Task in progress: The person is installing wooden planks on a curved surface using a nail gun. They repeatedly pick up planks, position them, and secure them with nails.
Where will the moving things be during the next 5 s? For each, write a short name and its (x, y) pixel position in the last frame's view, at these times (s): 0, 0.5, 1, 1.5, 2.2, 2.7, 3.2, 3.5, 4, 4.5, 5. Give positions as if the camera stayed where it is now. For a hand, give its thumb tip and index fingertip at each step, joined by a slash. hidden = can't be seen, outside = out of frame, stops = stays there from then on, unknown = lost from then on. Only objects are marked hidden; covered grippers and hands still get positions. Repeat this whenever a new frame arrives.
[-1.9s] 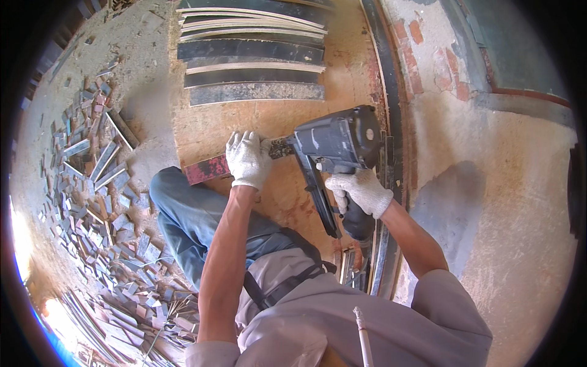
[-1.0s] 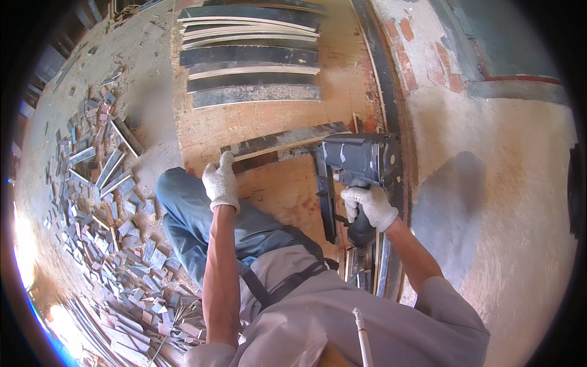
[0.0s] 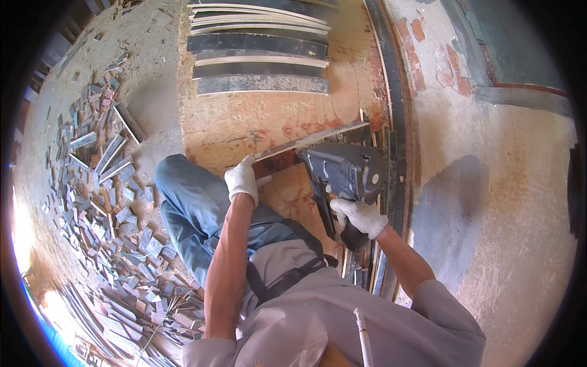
dark grey pneumatic nail gun: (343, 178) (324, 181) (316, 181) (317, 184) (301, 192) stops
L-shaped joined planks with red end: (308, 144) (306, 143) (305, 139) (303, 141) (100, 132) stops
mottled grey plank: (263, 83) (263, 83) (263, 83) (263, 83) (263, 83) (260, 96) (257, 143) (260, 144) (258, 139) (261, 142) (265, 135)
black plank with red tip and white flecks: (260, 65) (260, 65) (260, 65) (260, 65) (260, 65) (260, 78) (254, 80) (255, 115) (260, 130) (262, 127) (264, 121)
left hand: (251, 155)/(256, 157) (252, 154)/(255, 156) (252, 153)/(256, 159) (247, 152)/(252, 157) (126, 186)/(117, 179) (210, 104)/(197, 83) (201, 155)/(202, 144) (203, 156)/(187, 133) (204, 153)/(188, 132) (192, 137)/(187, 134) (191, 132)/(186, 132)
right hand: (330, 203)/(329, 198) (314, 207)/(314, 206) (307, 207)/(308, 207) (310, 212)/(308, 207) (319, 135)/(328, 125) (312, 110)/(313, 93) (305, 103)/(307, 90) (315, 119)/(310, 111) (319, 132)/(330, 129) (325, 132)/(327, 134) (333, 123)/(332, 121)

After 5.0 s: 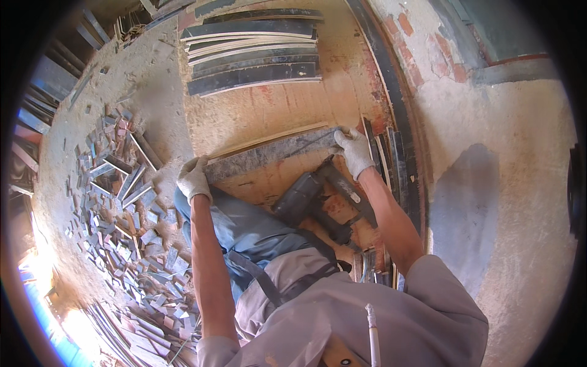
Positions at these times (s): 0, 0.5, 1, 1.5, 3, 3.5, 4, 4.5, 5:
mottled grey plank: (271, 152) (267, 147) (269, 154) (272, 154) (276, 151) (270, 145) (273, 136) (271, 146) (277, 150)
black plank with red tip and white flecks: (268, 139) (265, 138) (267, 144) (269, 143) (292, 130) (287, 123) (309, 90) (307, 117) (283, 160)
left hand: (203, 157)/(199, 157) (200, 162)/(198, 160) (209, 169)/(202, 167) (211, 169)/(201, 164) (211, 156)/(201, 154) (211, 157)/(209, 160) (209, 155)/(207, 158) (213, 167)/(206, 157) (209, 168)/(204, 161)
right hand: (336, 132)/(335, 130) (326, 125)/(325, 122) (326, 134)/(325, 133) (328, 123)/(326, 121) (346, 120)/(352, 112) (346, 119)/(345, 123) (372, 110)/(365, 112) (380, 122)/(369, 122) (346, 146)/(340, 146)

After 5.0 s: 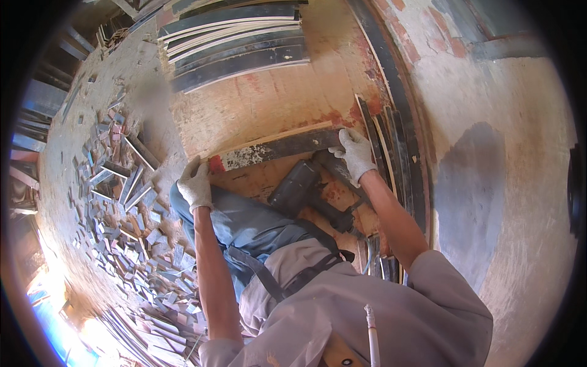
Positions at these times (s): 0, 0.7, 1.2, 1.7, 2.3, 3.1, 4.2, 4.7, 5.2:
dark grey pneumatic nail gun: (309, 191) (309, 191) (309, 191) (309, 191) (309, 191) (309, 191) (365, 129) (365, 126) (348, 133)
black plank with red tip and white flecks: (277, 149) (270, 148) (263, 147) (263, 149) (265, 148) (269, 143) stops
left hand: (203, 163)/(197, 156) (205, 164)/(202, 162) (198, 167)/(195, 166) (197, 171)/(195, 170) (244, 150)/(232, 140) (272, 137)/(266, 137) stops
right hand: (343, 129)/(337, 129) (327, 122)/(328, 120) (319, 123)/(320, 120) (318, 125)/(319, 122) (316, 125)/(320, 126) (321, 127)/(328, 122) (356, 154)/(361, 163) (354, 152)/(347, 147) (338, 160)/(334, 156)

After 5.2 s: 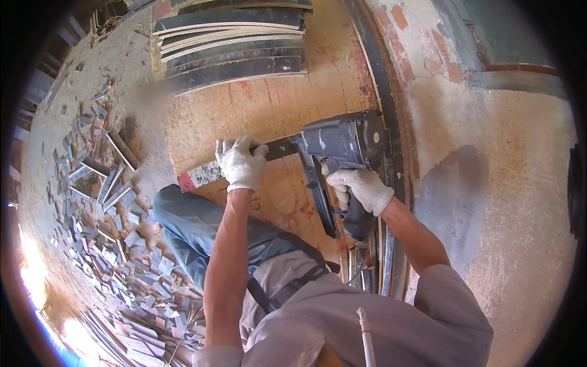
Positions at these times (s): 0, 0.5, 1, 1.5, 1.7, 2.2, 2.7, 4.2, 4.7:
dark grey pneumatic nail gun: (342, 153) (348, 157) (352, 178) (346, 180) (339, 182) (324, 189) (307, 193) (297, 192) (297, 192)
mottled grey plank: hidden (252, 143) (294, 141) (295, 139) (295, 138) (297, 134) (298, 132) (105, 170) (105, 170)
black plank with red tip and white flecks: (261, 153) (253, 152) (287, 154) (289, 153) (292, 150) (297, 143) (300, 141) (106, 173) (106, 173)
black plank with small chips: (238, 71) (238, 71) (238, 71) (238, 71) (238, 71) (238, 71) (238, 71) (212, 78) (244, 145)
dark grey plank with pale edge: (235, 57) (235, 57) (235, 57) (235, 57) (235, 57) (235, 57) (235, 57) (211, 65) (240, 141)
left hand: (263, 147)/(257, 146) (185, 164)/(182, 184) (243, 171)/(245, 174) (240, 169)/(243, 173) (239, 168)/(243, 171) (237, 166)/(243, 169) (237, 166)/(246, 169) (164, 201)/(149, 202) (195, 165)/(178, 161)
right hand: (330, 178)/(326, 173) (334, 179)/(326, 172) (339, 199)/(343, 209) (334, 200)/(330, 196) (328, 204)/(325, 204) (310, 211)/(309, 208) (295, 217)/(297, 209) (265, 73)/(271, 52) (288, 135)/(288, 114)

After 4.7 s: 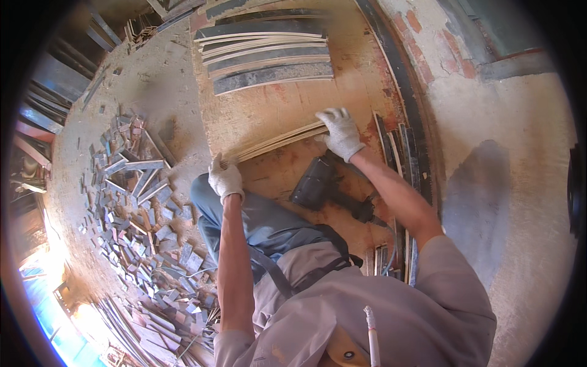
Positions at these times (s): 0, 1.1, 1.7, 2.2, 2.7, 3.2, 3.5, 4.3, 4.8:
black plank with small chips: (280, 142) (290, 147) (284, 142) (285, 147) (288, 151) (288, 155) (287, 156) (292, 149) (294, 149)
dark grey plank with pale edge: (276, 138) (282, 136) (281, 133) (282, 138) (285, 142) (285, 145) (284, 145) (289, 140) hidden
left hand: (234, 157)/(218, 154) (222, 160)/(221, 163) (219, 163)/(221, 164) (226, 166)/(224, 165) (227, 170)/(226, 172) (225, 174)/(224, 175) (225, 174)/(223, 176) (279, 147)/(272, 141) (287, 142)/(281, 143)
right hand: (321, 135)/(321, 115) (350, 123)/(349, 121) (341, 116)/(342, 113) (338, 123)/(337, 121) (340, 128)/(341, 125) (341, 131)/(342, 130) (341, 133)/(343, 132) (339, 129)/(342, 131) (336, 206)/(346, 173)

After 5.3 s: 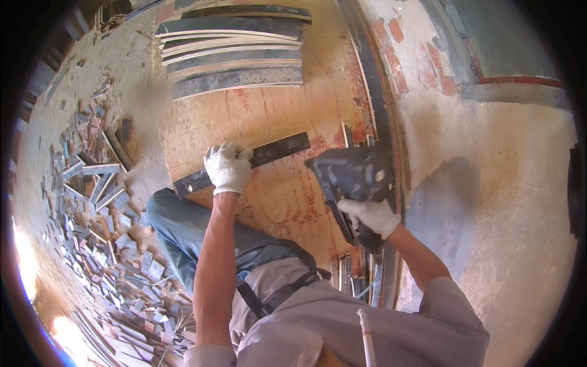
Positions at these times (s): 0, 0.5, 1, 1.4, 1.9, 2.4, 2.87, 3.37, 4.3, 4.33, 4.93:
dark grey pneumatic nail gun: (350, 180) (352, 146) (339, 146) (332, 148) (320, 150) (335, 175) (325, 188) (319, 194) (313, 201) (310, 206) (307, 209)
black plank with small chips: (253, 158) (255, 157) (255, 158) (252, 158) (246, 162) (259, 168) (282, 170) (284, 165) (287, 163) (280, 162) (87, 187)
dark grey plank with pale edge: hidden hidden hidden hidden hidden (256, 153) (285, 155) (284, 153) (284, 152) (277, 150) (89, 180)
left hand: (246, 152)/(241, 155) (247, 151)/(243, 154) (248, 152)/(243, 154) (248, 152)/(244, 154) (225, 153)/(211, 152) (203, 176)/(208, 180) (235, 181)/(241, 178) (233, 179)/(240, 177) (224, 177)/(231, 175) (222, 175)/(229, 173) (135, 231)/(145, 219)
right hand: (340, 204)/(343, 205) (341, 170)/(340, 172) (329, 174)/(328, 175) (324, 174)/(322, 175) (312, 177)/(320, 184) (322, 197)/(330, 210) (315, 213)/(318, 216) (308, 218)/(311, 219) (298, 227)/(301, 210) (301, 228)/(304, 205) (304, 128)/(310, 122)

